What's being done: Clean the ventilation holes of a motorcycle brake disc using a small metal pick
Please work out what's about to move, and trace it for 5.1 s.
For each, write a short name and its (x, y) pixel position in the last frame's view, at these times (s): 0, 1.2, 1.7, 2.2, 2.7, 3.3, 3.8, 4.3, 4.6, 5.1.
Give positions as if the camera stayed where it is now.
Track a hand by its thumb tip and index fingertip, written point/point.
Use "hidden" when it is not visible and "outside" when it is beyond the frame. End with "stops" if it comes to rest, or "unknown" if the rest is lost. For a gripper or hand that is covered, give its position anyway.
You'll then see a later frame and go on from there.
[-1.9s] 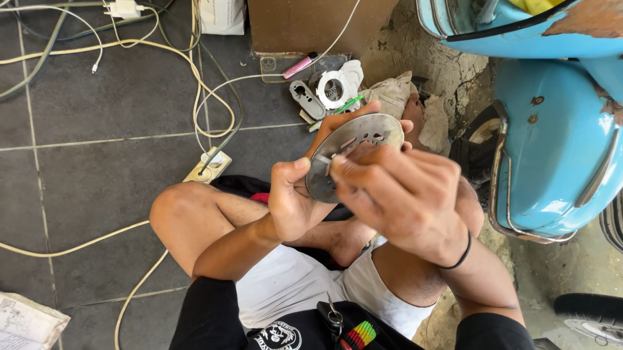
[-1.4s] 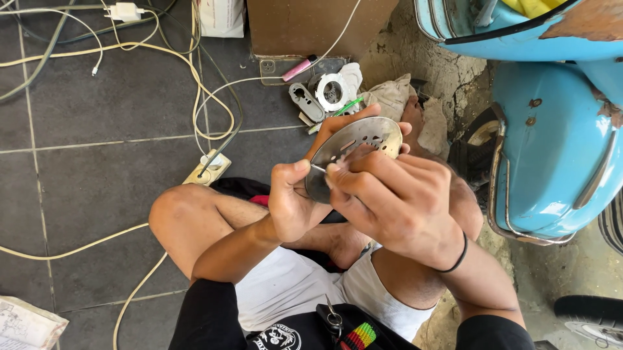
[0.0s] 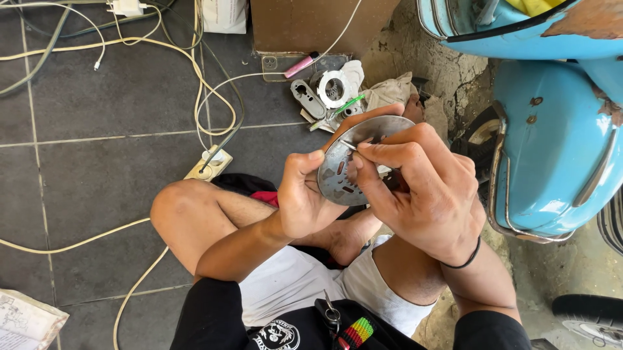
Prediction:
small metal pick: (353, 148) (349, 155) (362, 145) (339, 166) (351, 166) (339, 170) (351, 162) (358, 152) (365, 148) (339, 164)
left hand: (321, 151)/(394, 107) (318, 161)/(382, 113) (317, 161)/(379, 112) (321, 164)/(386, 116) (323, 166)/(391, 118) (319, 165)/(384, 118) (322, 165)/(386, 117) (323, 164)/(388, 117) (323, 165)/(385, 117) (318, 164)/(380, 116)
right hand: (359, 157)/(375, 153) (353, 164)/(373, 158) (374, 159)/(382, 153) (354, 183)/(360, 175) (362, 176)/(376, 169) (356, 186)/(364, 178) (358, 176)/(375, 170) (374, 165)/(386, 165) (383, 160)/(391, 158) (353, 183)/(363, 175)

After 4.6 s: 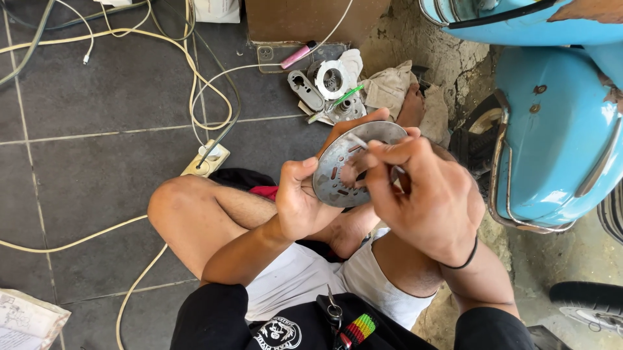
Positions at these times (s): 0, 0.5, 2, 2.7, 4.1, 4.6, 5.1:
small metal pick: (362, 144) (335, 161) (344, 161) (343, 156) (352, 149) (330, 160) (334, 162)
left hand: (318, 163)/(382, 112) (313, 162)/(377, 111) (315, 162)/(379, 111) (279, 140)/(379, 116) stops
right hand: (380, 156)/(388, 155) (350, 180)/(360, 172) (357, 174)/(369, 167) (354, 170)/(368, 169) (361, 160)/(376, 159) (345, 174)/(350, 171) (343, 176)/(353, 175)

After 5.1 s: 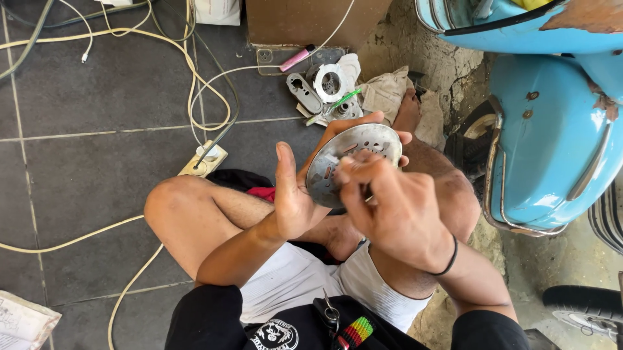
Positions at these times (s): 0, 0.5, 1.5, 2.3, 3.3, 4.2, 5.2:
small metal pick: (336, 161) (355, 143) (336, 160) (342, 151) (326, 165) (332, 162) (334, 161)
right hand: (345, 176)/(354, 174) (366, 153)/(380, 166) (346, 176)/(351, 171) (353, 166)/(364, 164) (337, 176)/(348, 184) (342, 173)/(349, 176) (345, 171)/(352, 175)

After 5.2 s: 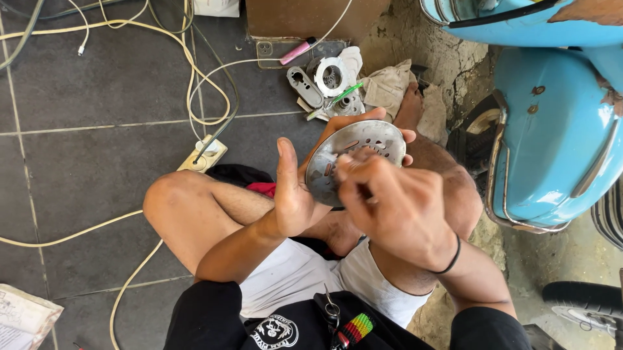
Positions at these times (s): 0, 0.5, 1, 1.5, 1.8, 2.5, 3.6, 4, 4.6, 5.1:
small metal pick: (335, 158) (332, 160) (349, 142) (340, 153) (343, 152) (346, 149) (352, 140) (342, 152) (341, 153) (358, 136)
left hand: (281, 138)/(377, 113) (282, 138)/(375, 113) (279, 137)/(375, 111) (279, 136)/(374, 110) (277, 136)/(374, 108) (277, 136)/(373, 111) (290, 136)/(371, 110) (285, 136)/(368, 107) (295, 139)/(361, 106) (310, 143)/(364, 106)
right hand: (347, 168)/(353, 173) (344, 170)/(352, 182) (360, 153)/(374, 168) (351, 163)/(362, 175) (353, 164)/(366, 174) (353, 162)/(366, 170) (361, 155)/(374, 164) (352, 167)/(361, 170) (350, 170)/(361, 173) (369, 150)/(380, 159)

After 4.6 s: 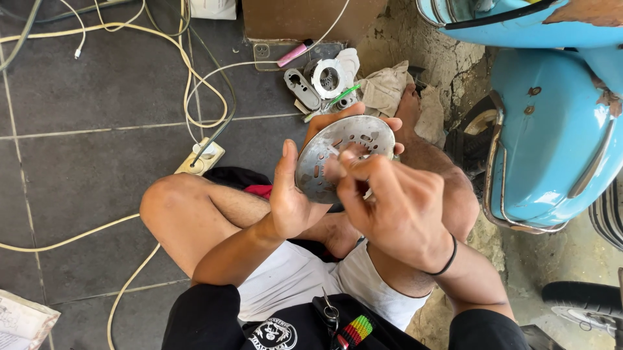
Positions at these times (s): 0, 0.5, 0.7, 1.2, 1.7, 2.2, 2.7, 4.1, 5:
small metal pick: (337, 153) (354, 136) (342, 145) (332, 152) (340, 150) (347, 140) (328, 157) (333, 152) (338, 144)
left hand: (290, 139)/(356, 105) (304, 144)/(358, 105) (305, 147)/(359, 105) stops
right hand: (346, 170)/(357, 173) (365, 149)/(375, 159) (349, 152)/(365, 170) (345, 164)/(355, 171) (349, 164)/(357, 171) (358, 155)/(370, 163) (338, 167)/(351, 180) (350, 169)/(350, 161) (352, 159)/(359, 152)

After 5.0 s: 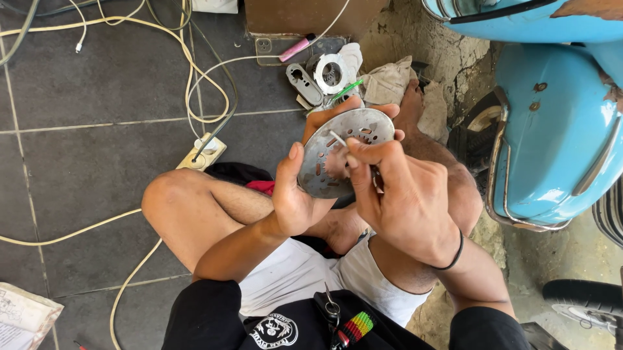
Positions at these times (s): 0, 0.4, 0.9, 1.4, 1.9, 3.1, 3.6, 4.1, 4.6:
round perforated metal disc: (346, 154) (345, 154) (349, 154) (345, 155) (339, 139) (333, 140) (343, 149) (346, 153) (347, 154)
small metal pick: (341, 141) (334, 145) (346, 134) (373, 129) (383, 117) (339, 112) (334, 132) (340, 139) (329, 143)
left hand: (303, 145)/(350, 99) (302, 146)/(349, 102) (306, 146)/(359, 103) (302, 148)/(353, 102) (279, 147)/(327, 81) (290, 140)/(345, 74) (288, 139)/(345, 92) (301, 143)/(361, 99) (306, 148)/(340, 168)
right hand: (354, 156)/(361, 150) (353, 164)/(354, 156) (360, 153)/(364, 144) (379, 139)/(398, 125) (390, 131)/(399, 122) (358, 122)/(345, 103) (341, 143)/(354, 146) (340, 147)/(360, 149) (337, 159)/(348, 160)

